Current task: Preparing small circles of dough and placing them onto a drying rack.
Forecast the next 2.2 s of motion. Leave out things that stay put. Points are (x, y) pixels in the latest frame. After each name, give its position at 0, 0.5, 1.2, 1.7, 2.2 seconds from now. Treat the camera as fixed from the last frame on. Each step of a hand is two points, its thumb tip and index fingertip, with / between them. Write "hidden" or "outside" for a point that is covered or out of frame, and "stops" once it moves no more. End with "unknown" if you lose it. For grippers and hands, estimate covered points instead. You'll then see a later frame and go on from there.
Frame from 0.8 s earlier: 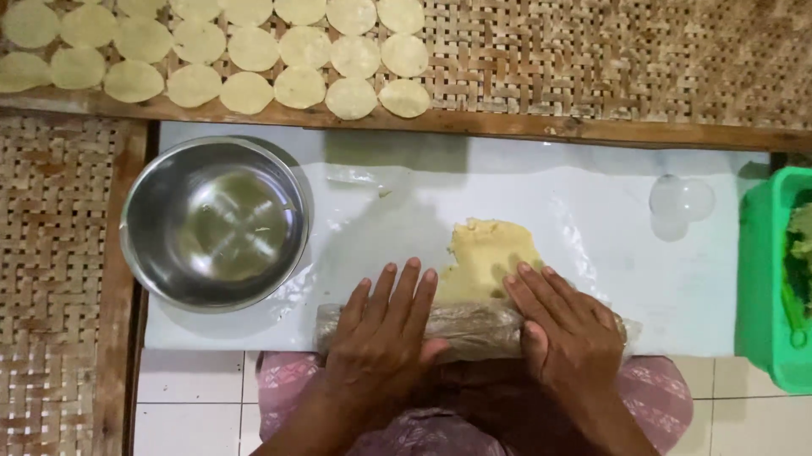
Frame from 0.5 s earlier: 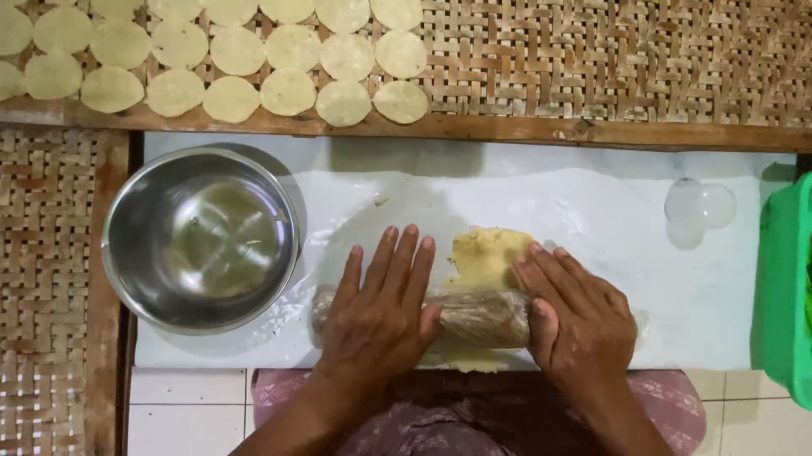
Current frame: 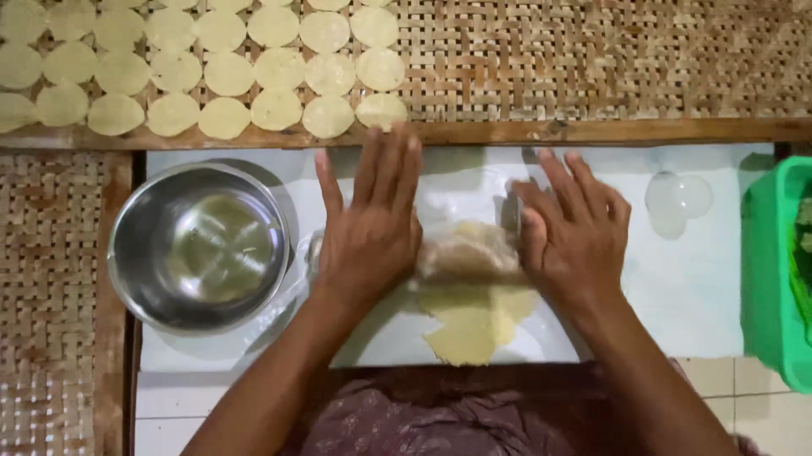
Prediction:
plastic-wrapped rolling pin: (459, 258) (472, 276) (477, 327) (486, 354) (481, 323)
left hand: (407, 212)/(410, 142) (441, 254)/(427, 188) (450, 337)/(422, 282) (445, 371)/(433, 320) (423, 352)/(437, 282)
right hand: (535, 209)/(520, 183) (528, 217)/(518, 172) (563, 313)/(551, 261) (571, 360)/(569, 311) (556, 366)/(564, 302)

